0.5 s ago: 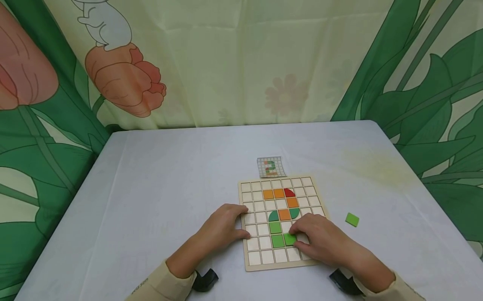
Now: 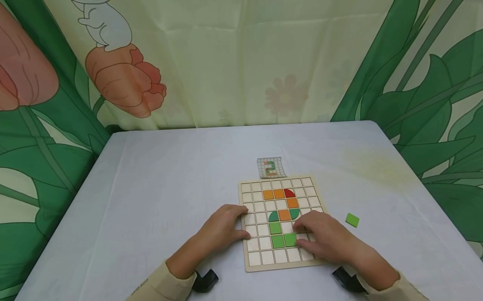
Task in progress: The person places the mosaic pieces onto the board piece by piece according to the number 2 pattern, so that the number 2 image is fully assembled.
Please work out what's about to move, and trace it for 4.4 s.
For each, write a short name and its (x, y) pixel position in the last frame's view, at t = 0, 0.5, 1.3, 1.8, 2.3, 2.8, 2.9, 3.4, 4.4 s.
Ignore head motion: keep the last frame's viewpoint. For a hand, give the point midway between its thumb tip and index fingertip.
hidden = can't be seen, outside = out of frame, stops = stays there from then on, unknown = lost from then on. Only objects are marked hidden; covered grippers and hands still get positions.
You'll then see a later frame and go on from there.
light green square mosaic tile: (352, 220) (352, 220) (352, 220) (352, 218) (351, 217) (342, 214) (339, 213) (320, 217) (307, 230)
right hand: (298, 236) (314, 223) (347, 217) (357, 219) (355, 219) (346, 216) (342, 215) (324, 220) (311, 233)

